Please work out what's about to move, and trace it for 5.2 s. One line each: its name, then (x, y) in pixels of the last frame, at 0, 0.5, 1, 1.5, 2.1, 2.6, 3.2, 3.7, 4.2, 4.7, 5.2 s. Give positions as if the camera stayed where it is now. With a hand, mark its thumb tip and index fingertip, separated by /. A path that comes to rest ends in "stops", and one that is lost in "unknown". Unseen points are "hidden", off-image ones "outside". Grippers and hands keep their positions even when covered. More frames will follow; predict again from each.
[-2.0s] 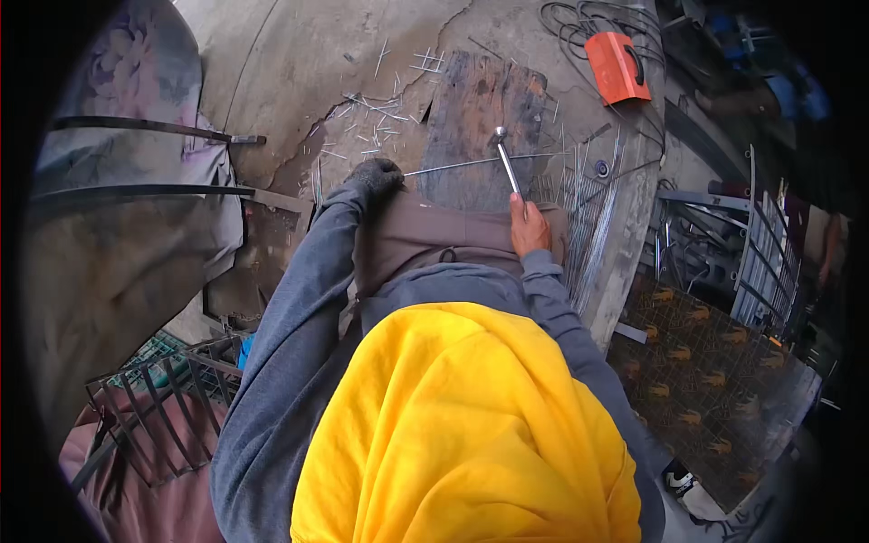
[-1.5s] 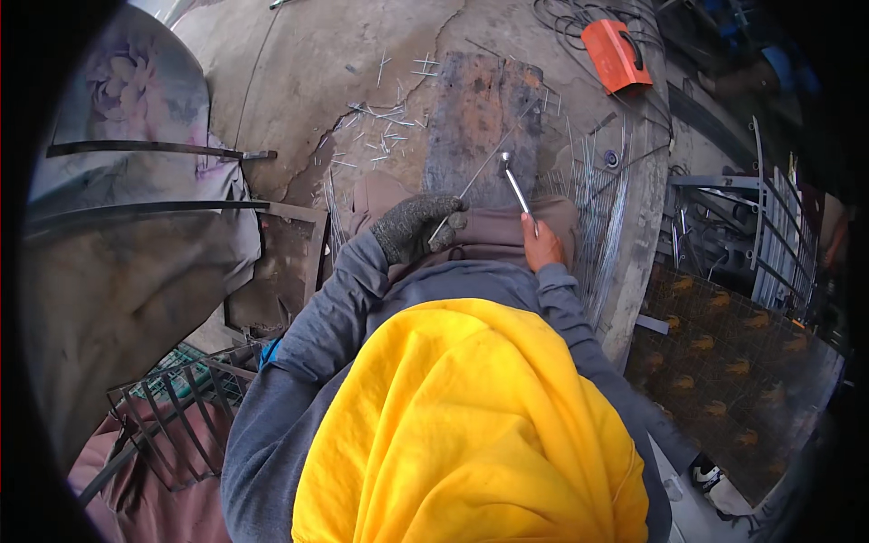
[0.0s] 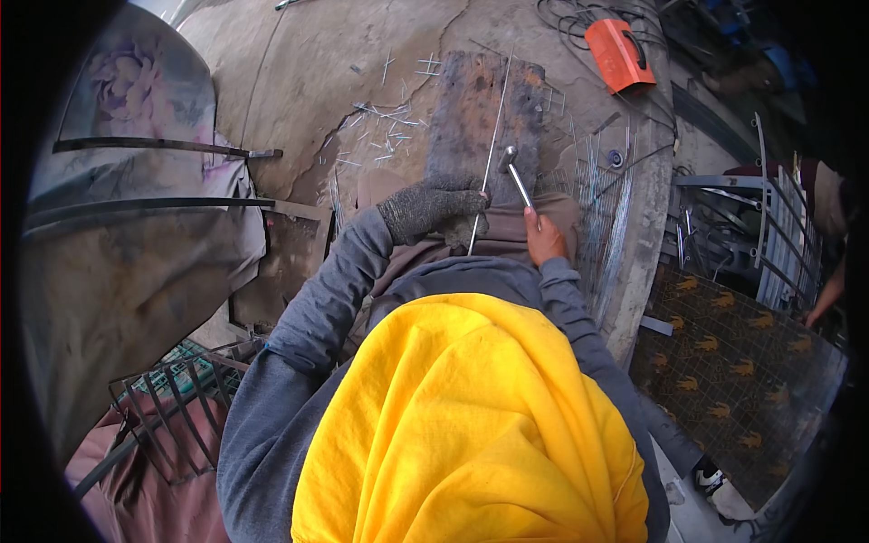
small steel hammer: (519, 183) (519, 183) (520, 153) (504, 169) (510, 184) (544, 145) (530, 163) (521, 162) (511, 160) (500, 165) (486, 171)
thin metal rod: (490, 156) (475, 156) (476, 155) (477, 155) (454, 159) (453, 163) (444, 166) (454, 164) (451, 166) (441, 168) (441, 168)
left hand: (483, 195)/(486, 201) (396, 191)/(396, 188) (395, 186)/(393, 185) (396, 185)/(394, 185) (373, 192)/(372, 192) (369, 197)/(370, 193) (372, 197)/(371, 194) (373, 195)/(372, 193) (375, 192)/(375, 189) (362, 193)/(362, 193) (361, 198)/(360, 197)
right hand: (528, 209)/(536, 229) (529, 211)/(536, 230) (530, 188)/(538, 207) (514, 196)/(524, 214) (521, 212)/(529, 231) (545, 179)/(550, 200) (535, 188)/(544, 207) (526, 191)/(536, 210) (518, 191)/(528, 210) (511, 197)/(522, 215) (496, 199)/(510, 215)

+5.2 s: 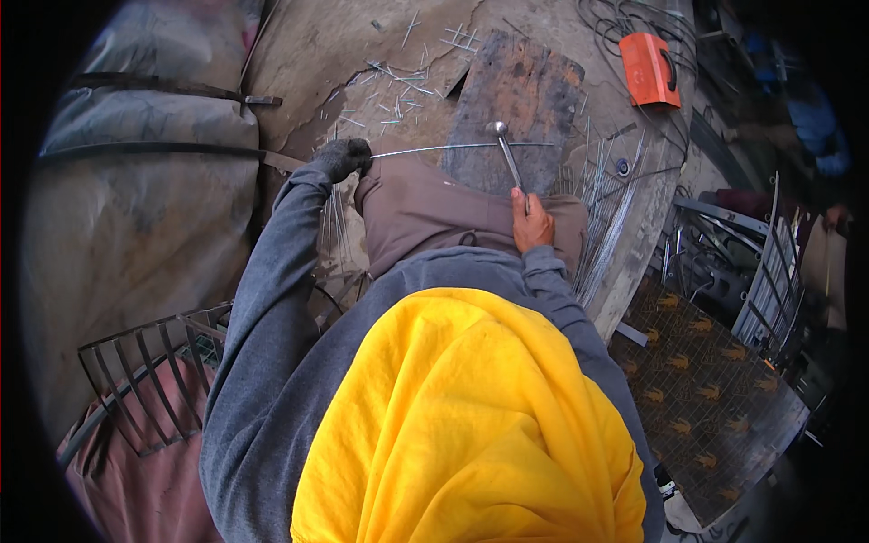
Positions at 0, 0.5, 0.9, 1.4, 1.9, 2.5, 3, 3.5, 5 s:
small steel hammer: (509, 160) (511, 159) (538, 176) stops
thin metal rod: (459, 145) (457, 144) (450, 184) (525, 156) (525, 141) (519, 135) (516, 136) (514, 139) (461, 133)
left hand: (368, 162)/(367, 161) (366, 165)/(365, 162) (409, 211)/(407, 215) (515, 171)/(527, 182) (509, 140)/(539, 152) (503, 133)/(542, 141) (501, 141)/(541, 146) (497, 148)/(536, 150) (374, 169)/(371, 170)
right hand: (515, 192)/(523, 209) (518, 193)/(527, 211) (542, 208)/(542, 227) stops

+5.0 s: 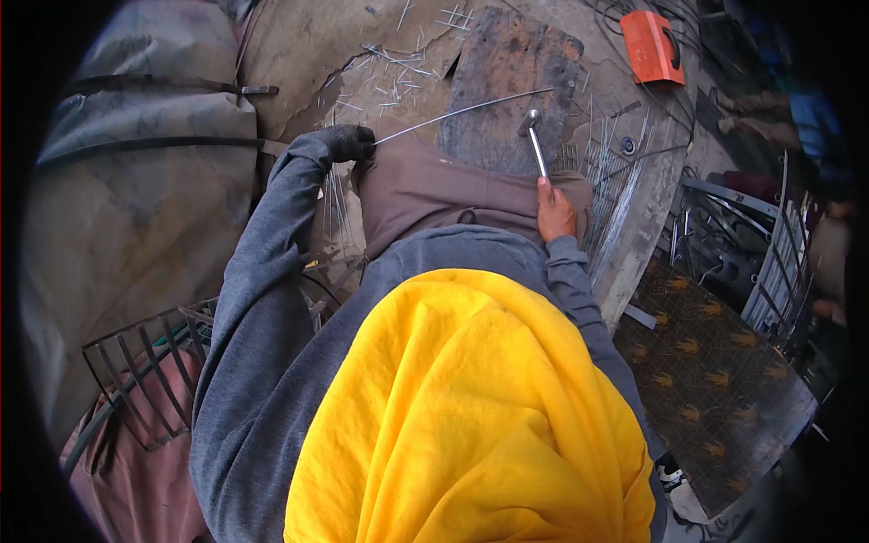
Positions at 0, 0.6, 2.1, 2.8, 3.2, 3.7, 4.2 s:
small steel hammer: (536, 147) (505, 123) (502, 130) (496, 133) (494, 117) (490, 132) (488, 125)
right hand: (542, 180)/(546, 199) (517, 159)/(524, 175) (513, 163)/(525, 180) (511, 166)/(524, 183) (509, 155)/(520, 168) (505, 166)/(518, 184) (503, 159)/(515, 177)

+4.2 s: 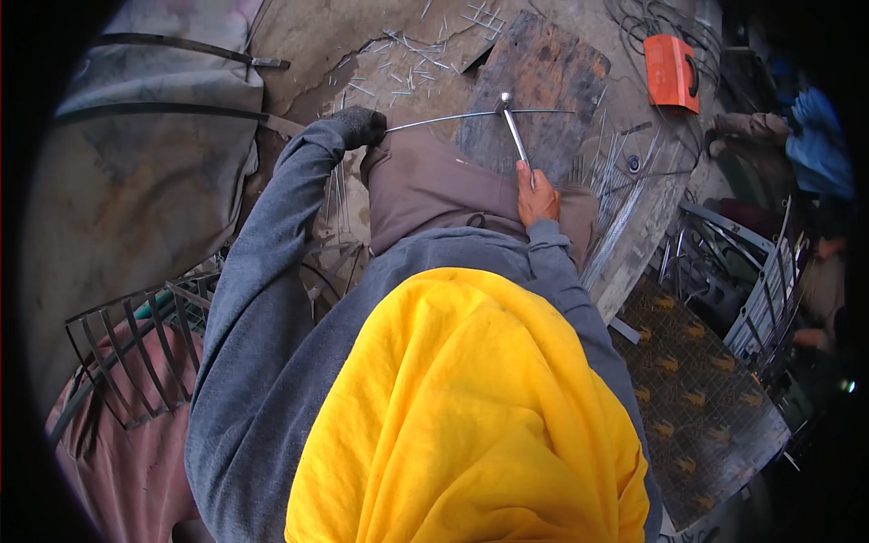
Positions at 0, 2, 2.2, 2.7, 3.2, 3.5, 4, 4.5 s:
small steel hammer: (515, 132) (542, 174) (544, 192) (537, 169) stops
thin metal rod: (475, 114) (573, 140) (577, 162) (571, 203) (580, 192) (572, 198) (547, 243) (536, 238)
left hand: (383, 127)/(382, 130) (550, 145)/(582, 153) (559, 164)/(591, 172) (562, 189)/(588, 196) (535, 185)/(536, 172) (553, 157)/(557, 130) (499, 177)/(476, 145) (508, 185)/(512, 165)
right hand: (520, 165)/(528, 184) (544, 187)/(551, 200) (543, 197)/(557, 191) (565, 179)/(580, 153) (579, 181)/(586, 168) (578, 190)/(585, 178) (536, 225)/(545, 215) (533, 225)/(544, 208)

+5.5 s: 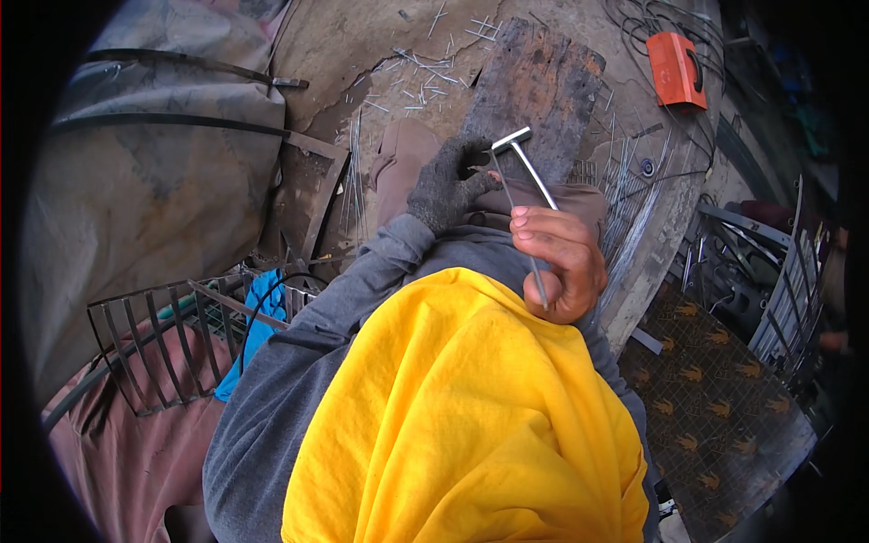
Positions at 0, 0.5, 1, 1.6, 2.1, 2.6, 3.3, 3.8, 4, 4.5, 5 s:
thin metal rod: (520, 227) (523, 228) (523, 231) (522, 230) (521, 230) (526, 236) (537, 236) (536, 236) (534, 236) (534, 245) (534, 246)
left hand: (496, 180)/(483, 145) (502, 182)/(487, 144) (502, 180)/(498, 152) (499, 179)/(497, 154) (498, 185)/(498, 157) (498, 191)/(497, 162) (505, 181)/(504, 156) (503, 182)/(504, 160) (500, 178)/(503, 155) (504, 189)/(513, 167) (502, 192)/(511, 174)
right hand: (521, 298)/(526, 237) (508, 299)/(531, 237) (511, 292)/(530, 237) (509, 292)/(527, 237) (509, 294)/(527, 241) (518, 264)/(528, 241) (535, 259)/(542, 230) (529, 264)/(537, 235) (523, 280)/(537, 234) (529, 287)/(540, 236) (523, 273)/(539, 236)

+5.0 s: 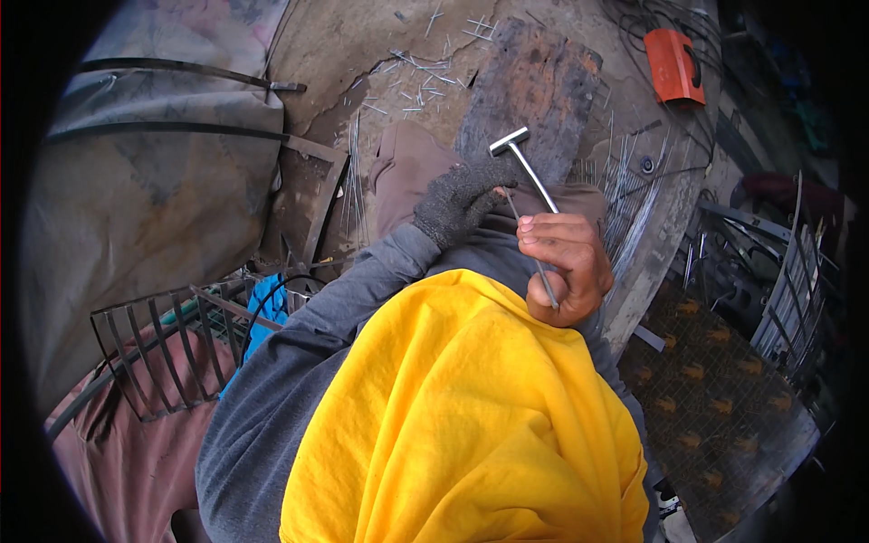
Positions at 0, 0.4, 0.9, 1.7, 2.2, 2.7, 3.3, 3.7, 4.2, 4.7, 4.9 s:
thin metal rod: (531, 248) (525, 237) (533, 243) (532, 234) (525, 235) (539, 226) (532, 217) (527, 216) (517, 212) (515, 220) (513, 220)
left hand: (499, 195)/(507, 176) (500, 183)/(507, 163) (501, 201)/(510, 183) (497, 186)/(511, 169) (502, 195)/(508, 172) (461, 190)/(460, 177) (457, 181)/(456, 173) (458, 181)/(457, 173) (459, 180)/(456, 171) (521, 170)/(523, 148) (521, 160)/(516, 156)
right hand: (519, 277)/(534, 239) (519, 267)/(531, 255) (531, 258)/(532, 254) (518, 258)/(540, 245) (514, 258)/(531, 243) (529, 252)/(555, 243) (531, 245)/(550, 235) (522, 250)/(540, 237) (517, 262)/(531, 241) (511, 262)/(523, 252) (511, 261)/(528, 249)

